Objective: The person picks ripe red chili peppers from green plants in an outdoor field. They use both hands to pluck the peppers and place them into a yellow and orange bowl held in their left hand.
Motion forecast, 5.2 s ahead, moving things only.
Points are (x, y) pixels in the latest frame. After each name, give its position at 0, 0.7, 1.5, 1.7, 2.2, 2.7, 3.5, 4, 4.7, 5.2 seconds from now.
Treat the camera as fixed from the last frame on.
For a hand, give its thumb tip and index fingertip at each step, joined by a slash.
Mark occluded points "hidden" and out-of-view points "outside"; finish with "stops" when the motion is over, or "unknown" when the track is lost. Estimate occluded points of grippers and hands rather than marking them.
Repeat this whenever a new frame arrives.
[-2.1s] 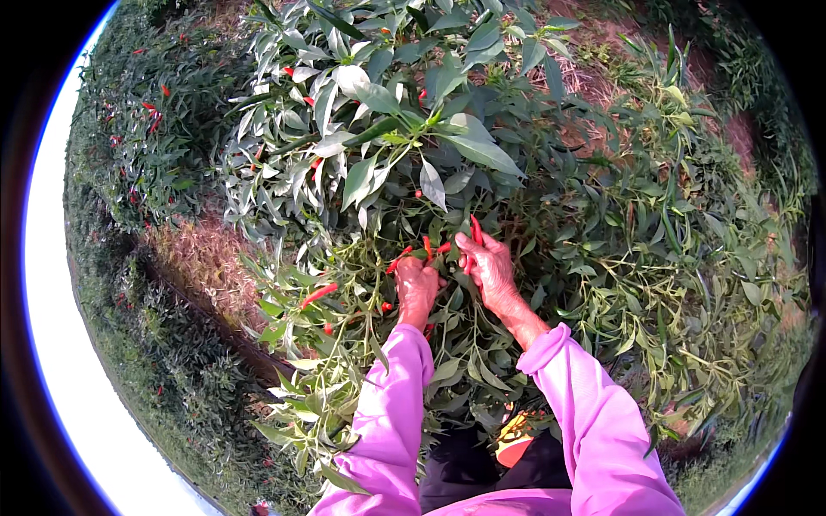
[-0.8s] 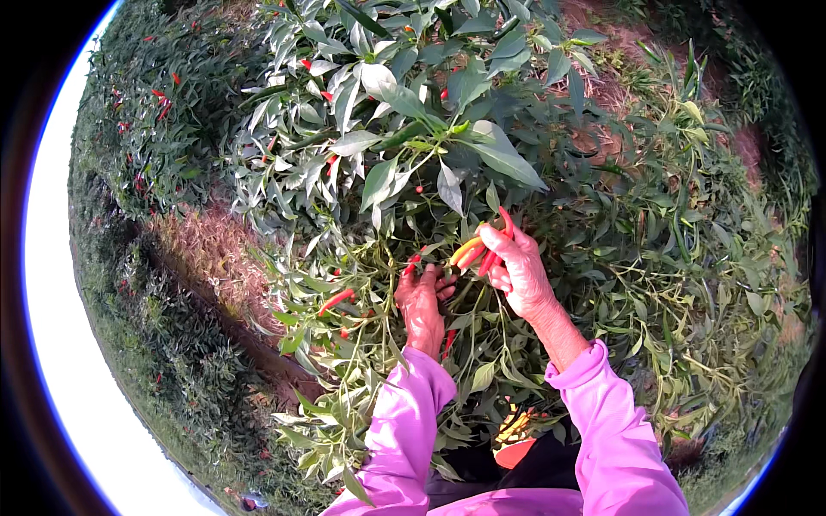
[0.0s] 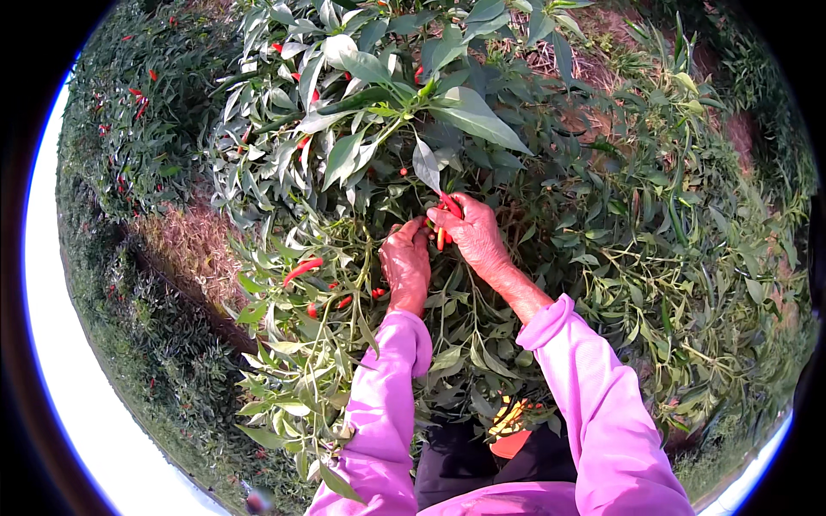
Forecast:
bunch of red and orange chili peppers: (445, 217) (456, 224) (481, 225) (496, 258) (491, 312) (499, 341) (492, 353) (541, 415) (531, 449) hidden
left hand: (420, 233)/(417, 218) (426, 228)/(421, 225) (422, 242)/(411, 221) (425, 287)/(421, 273) (427, 308)/(423, 300) (441, 309)/(438, 308) (446, 300)/(445, 291) (556, 395)/(559, 378) (537, 389)/(544, 371) (288, 338)/(267, 249)
right hand: (430, 215)/(435, 215) (458, 211)/(456, 215) (496, 208)/(480, 221) (512, 237)/(492, 248) (501, 292)/(488, 298) (501, 319)/(490, 328) (511, 325)/(493, 340) (557, 401)/(539, 396) (536, 460)/(530, 453) (561, 424)/(561, 411)

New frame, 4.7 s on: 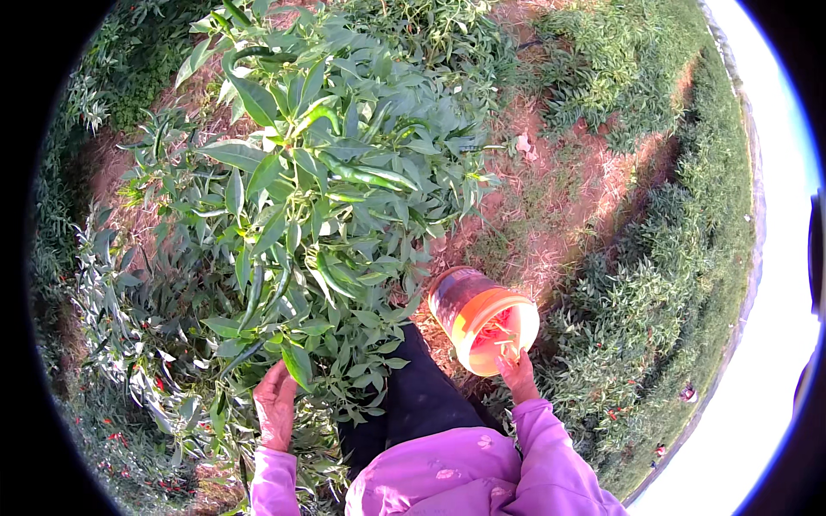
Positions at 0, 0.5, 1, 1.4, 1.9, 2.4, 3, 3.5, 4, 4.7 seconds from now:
bunch of red and orange chili peppers: hidden hidden hidden hidden (209, 394) (219, 419) (236, 410) (209, 436) (193, 408) (177, 411)
left hand: (295, 377)/(294, 361) (157, 444)/(144, 430) (312, 406)/(290, 386) (316, 409)/(298, 392) (298, 424)/(289, 405) (298, 422)/(291, 406) (257, 441)/(249, 431) (229, 407)/(220, 391) (215, 422)/(210, 411) (236, 419)/(234, 411)
right hand: (522, 347)/(514, 348) (414, 348)/(408, 338) (165, 410)/(157, 407) (220, 390)/(213, 391) (205, 396)/(213, 394) (214, 411)/(214, 412) (236, 412)/(235, 404) (214, 450)/(226, 447) (196, 420)/(206, 417) (172, 415)/(189, 416)

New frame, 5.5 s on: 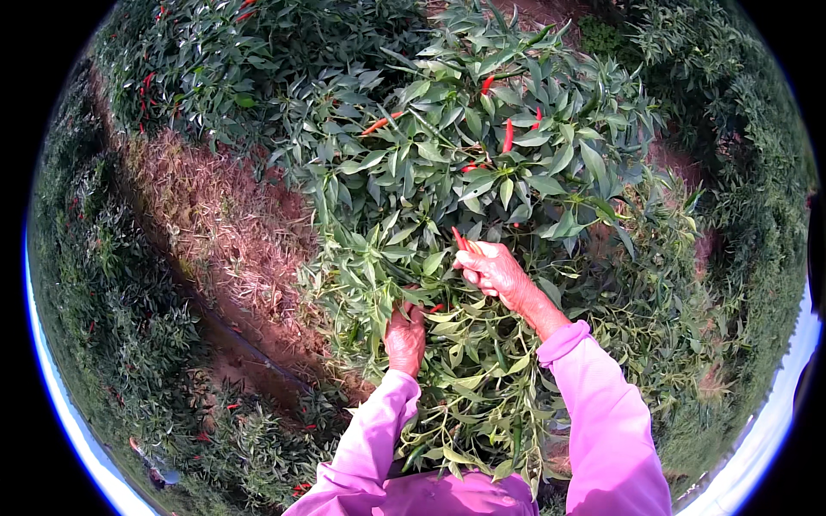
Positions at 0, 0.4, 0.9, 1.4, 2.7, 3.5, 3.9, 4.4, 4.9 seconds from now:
bunch of red and orange chili peppers: (465, 246) (451, 275) (452, 289) (471, 305) (485, 299) (479, 309) (482, 306) (479, 324) (456, 340)
left hand: (415, 306)/(416, 296) (419, 298)/(422, 293) (424, 333)/(424, 318) (440, 331)/(439, 320) (453, 317)/(449, 302) (447, 321)/(446, 314) (445, 317)/(447, 312) (427, 324)/(432, 319) (410, 344)/(421, 340)
right hand: (458, 254)/(456, 267) (448, 286)/(440, 289) (451, 295)/(440, 298) (466, 295)/(444, 301) (481, 307)/(477, 301) (483, 311)/(480, 314) (474, 311)/(477, 315) (474, 330)/(484, 342) (458, 351)/(454, 355)

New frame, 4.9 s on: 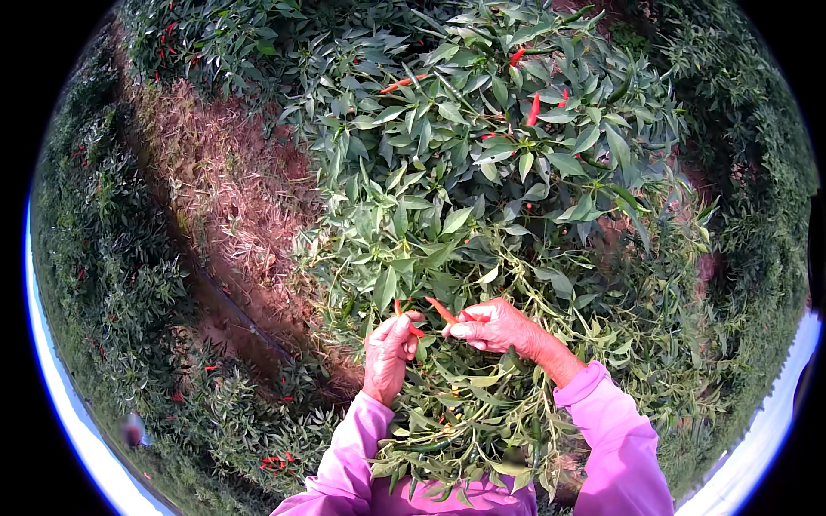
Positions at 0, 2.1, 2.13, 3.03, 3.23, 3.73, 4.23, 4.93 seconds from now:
bunch of red and orange chili peppers: (453, 317) (454, 283) (453, 282) (416, 186) (389, 275) (422, 332) (435, 320) (447, 315)
left hand: (404, 317)/(416, 314) (429, 320)/(435, 310) (427, 319)/(433, 308) (490, 331)/(480, 303) (473, 385)/(471, 360) (424, 276)/(427, 265) (433, 274)/(434, 269) (428, 290)/(433, 301)
right hand: (454, 330)/(449, 334) (448, 298)/(442, 302) (446, 299)/(439, 301) (420, 177)/(408, 203) (390, 282)/(399, 295) (418, 326)/(419, 336) (433, 319)/(434, 326) (438, 312)/(431, 312)

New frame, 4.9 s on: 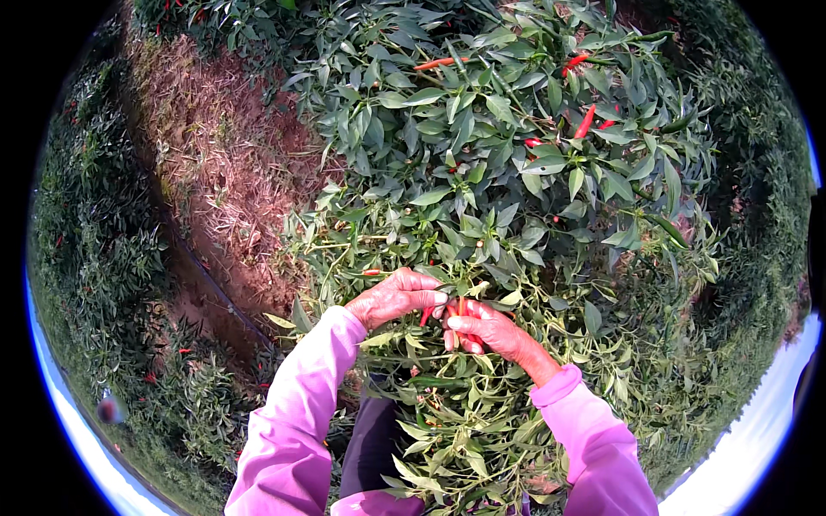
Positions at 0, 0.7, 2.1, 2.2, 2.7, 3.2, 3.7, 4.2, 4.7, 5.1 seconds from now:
bunch of red and orange chili peppers: (461, 324) (478, 308) (499, 304) (493, 305) (487, 310) (493, 310) (490, 316) (476, 318) (463, 329) (470, 323)
left hand: (445, 296)/(447, 308) (459, 296)/(465, 285) (480, 292)/(480, 287) (481, 293)/(477, 287) (481, 286)/(483, 283) (455, 313)/(453, 303) (425, 298)/(438, 299) (459, 313)/(465, 303) (436, 301)/(438, 292) (444, 287)/(438, 283)
right hand: (453, 321)/(442, 318) (475, 304)/(468, 310) (485, 305)/(481, 307) (482, 308)/(479, 308) (476, 314)/(474, 315) (486, 309)/(479, 313) (482, 316)/(471, 316) (463, 326)/(460, 323) (449, 340)/(447, 340) (459, 332)/(451, 325)

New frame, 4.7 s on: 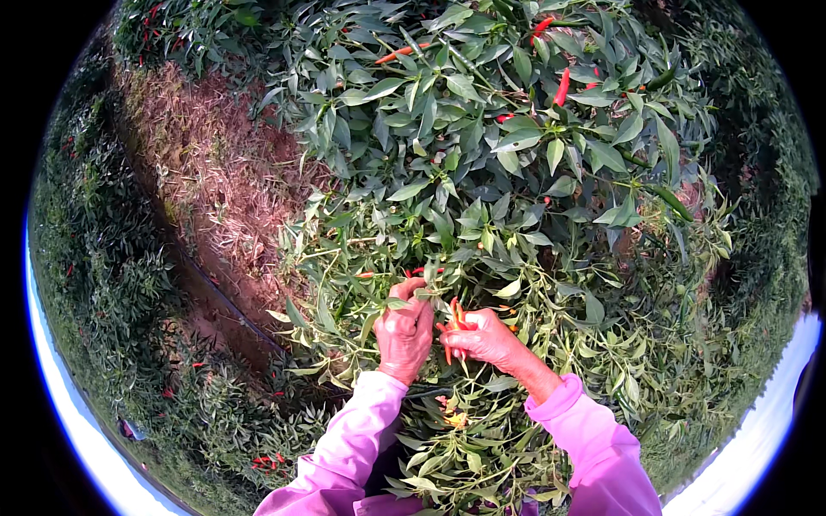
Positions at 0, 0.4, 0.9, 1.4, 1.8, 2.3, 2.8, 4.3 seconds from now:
bunch of red and orange chili peppers: (457, 326) (462, 320) (476, 313) (482, 317) (497, 308) (559, 418) (502, 481) hidden
left hand: (425, 299)/(425, 289) (437, 283)/(432, 279) (443, 282)/(448, 288) (461, 288)/(474, 291) (459, 291)/(460, 287) (450, 281)/(447, 278) (393, 255)/(397, 247) (459, 292)/(455, 293)
right hand: (442, 338)/(442, 339) (450, 330)/(443, 323) (461, 314)/(462, 299) (464, 314)/(468, 302) (470, 307)/(477, 300) (549, 440)/(536, 428) (514, 480)/(513, 478) (433, 231)/(426, 225)

